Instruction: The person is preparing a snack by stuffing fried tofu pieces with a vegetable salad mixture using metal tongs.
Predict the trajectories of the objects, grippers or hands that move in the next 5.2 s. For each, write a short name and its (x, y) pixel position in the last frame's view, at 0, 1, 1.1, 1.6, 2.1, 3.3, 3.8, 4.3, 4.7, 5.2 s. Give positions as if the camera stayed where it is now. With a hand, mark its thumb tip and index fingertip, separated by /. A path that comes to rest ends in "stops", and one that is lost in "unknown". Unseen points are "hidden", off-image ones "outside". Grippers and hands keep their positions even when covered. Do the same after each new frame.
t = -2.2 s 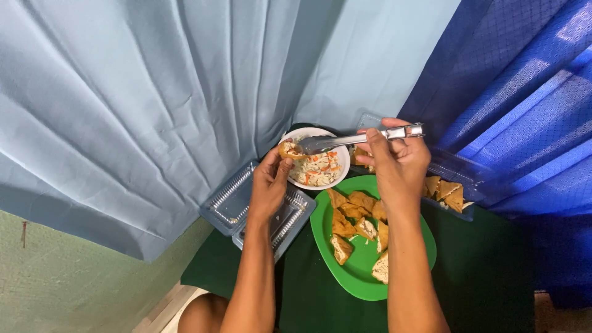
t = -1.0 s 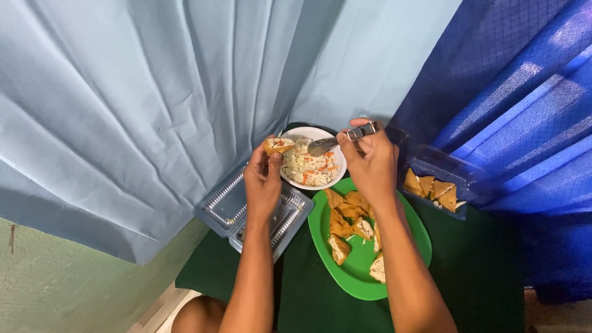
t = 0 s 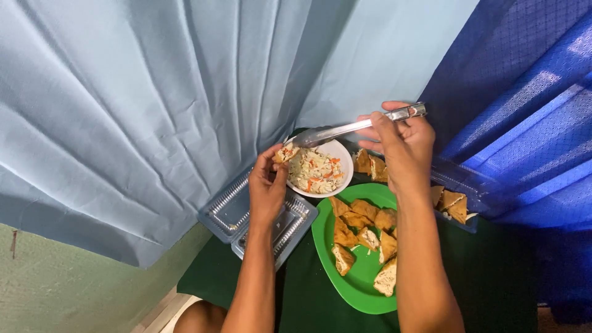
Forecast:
metal tongs: (358, 126) (350, 137) (358, 141) (354, 166) (361, 171) (368, 178) (376, 175) (367, 177) (376, 175) (361, 173)
left hand: (287, 167)/(282, 148) (285, 165)/(280, 147) (285, 164)/(279, 146) (285, 166)/(279, 148) (285, 166)/(280, 147) (280, 160)/(278, 147) (277, 162)/(281, 148) (277, 162)/(282, 149) (276, 161)/(281, 149) (281, 162)/(283, 150)
right hand: (378, 116)/(385, 108) (369, 126)/(374, 124) (385, 135)/(389, 135) (364, 166)/(378, 161) (381, 173)/(392, 171) (373, 173)/(389, 171) (392, 176)/(406, 175) (372, 173)/(389, 171) (394, 176)/(407, 174) (385, 175)/(394, 171)

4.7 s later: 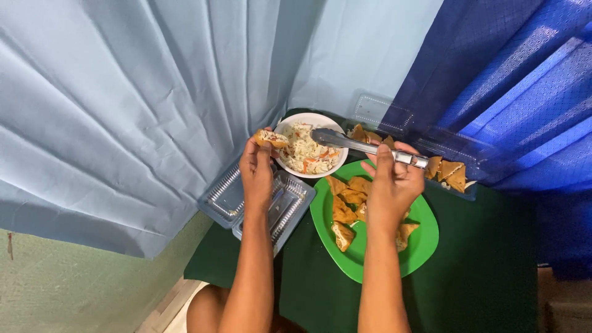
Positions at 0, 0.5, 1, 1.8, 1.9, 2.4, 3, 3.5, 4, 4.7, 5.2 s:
metal tongs: (367, 148) (352, 147) (348, 145) (347, 150) (347, 151) (352, 148) (347, 149) (348, 147) (347, 149) (348, 150) (343, 150)
stuffed fried tofu piece: (271, 139) (272, 140) (275, 141) (280, 146) (281, 146) (284, 144) (279, 144) (282, 145) (281, 144) (275, 138) (273, 140)
left hand: (267, 142)/(271, 130) (273, 143)/(274, 132) (271, 143)/(275, 130) (276, 158)/(283, 129) (277, 157)/(284, 128) (276, 149)/(289, 136) (276, 148)/(288, 138) (275, 147)/(288, 146) (276, 146)/(287, 145) (269, 142)/(277, 138) (268, 141)/(275, 139)
right hand: (386, 147)/(398, 145) (376, 147)/(386, 143) (373, 147)/(384, 141) (365, 147)/(377, 141) (365, 147)/(377, 141) (377, 146)/(388, 143) (369, 146)/(380, 143) (377, 147)/(384, 143) (371, 147)/(381, 144) (350, 148)/(367, 143) (344, 147)/(362, 140)

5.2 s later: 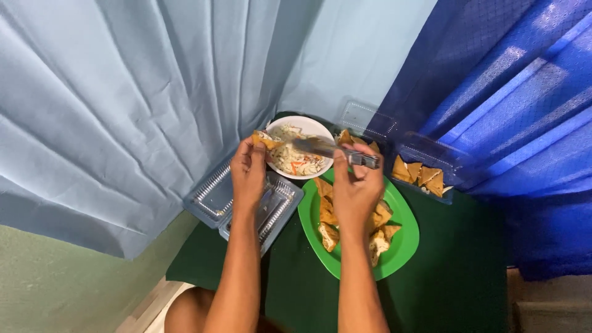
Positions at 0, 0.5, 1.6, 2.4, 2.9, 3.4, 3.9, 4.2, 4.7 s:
metal tongs: (335, 152) (361, 152) (352, 154) (342, 152) (346, 150) (339, 150) (354, 152) (355, 154) (343, 162)
left hand: (260, 142)/(267, 140) (264, 141)/(270, 139) (264, 142)/(268, 137) (263, 150)/(270, 138) (265, 152)/(272, 136) (265, 154)/(271, 137) (256, 148)/(258, 132) stops
right hand: (335, 149)/(353, 142) (363, 148)/(378, 144) (355, 151)/(369, 146) (367, 149)/(374, 148) (369, 147)/(381, 144) (361, 148)/(374, 144) (369, 152)/(383, 150) (362, 150)/(375, 142) (350, 161)/(363, 148)

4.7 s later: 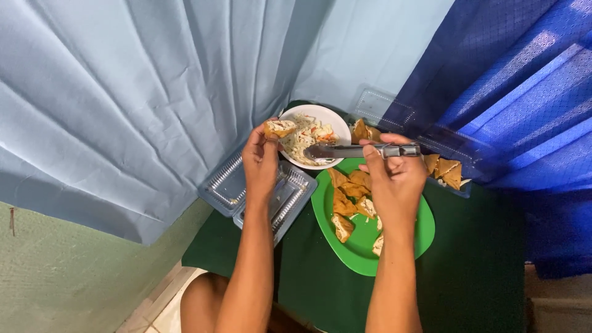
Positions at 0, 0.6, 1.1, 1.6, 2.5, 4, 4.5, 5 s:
metal tongs: (361, 151) (378, 146) (360, 146) (370, 144) (352, 145) (350, 144) (374, 146) (366, 151)
stuffed fried tofu piece: (279, 129) (280, 128) (280, 127) (280, 128) (285, 141) (284, 136) (280, 134) (279, 134)
left hand: (275, 135)/(277, 118) (275, 134)/(276, 119) (276, 134)/(278, 118) (274, 134)/(279, 122) (276, 141)/(289, 136) (274, 139)/(286, 129) (272, 136)/(282, 131) (270, 137)/(281, 131)
right hand: (368, 150)/(382, 136) (386, 144)/(401, 138) (368, 142)/(384, 137) (384, 142)/(398, 137) (372, 147)/(386, 138) (380, 142)/(385, 142) (396, 146)/(408, 145) (379, 150)/(393, 145)

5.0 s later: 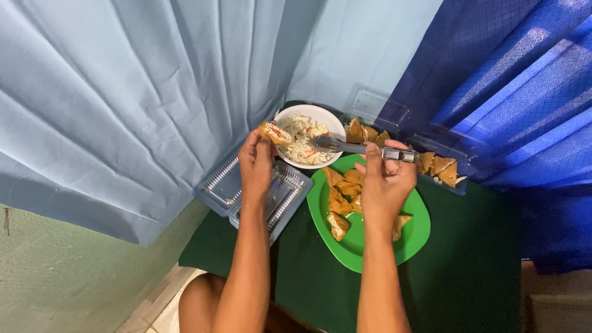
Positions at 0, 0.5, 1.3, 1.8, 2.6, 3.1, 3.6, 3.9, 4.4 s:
metal tongs: (362, 149) (374, 148) (355, 146) (348, 141) (346, 146) (350, 145) (345, 146) stops
right hand: (373, 147)/(388, 143) (386, 146)/(402, 143) (362, 142)/(378, 142) (378, 142)/(382, 143) (369, 144)/(380, 141) (376, 144)/(387, 142) (366, 143)/(377, 142) (370, 143)/(378, 140) (362, 144)/(374, 141)

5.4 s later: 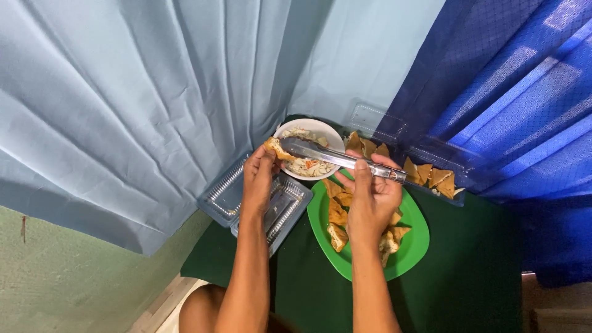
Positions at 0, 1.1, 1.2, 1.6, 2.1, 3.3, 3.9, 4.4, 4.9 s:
metal tongs: (342, 160) (356, 165) (353, 166) (352, 166) (356, 165) (350, 162) (347, 161) (348, 162) (343, 158)
left hand: (273, 151)/(282, 155) (264, 148)/(273, 143) (265, 147)/(274, 146) (266, 147)/(275, 148) (266, 148)/(276, 148) (278, 156)/(286, 148) stops

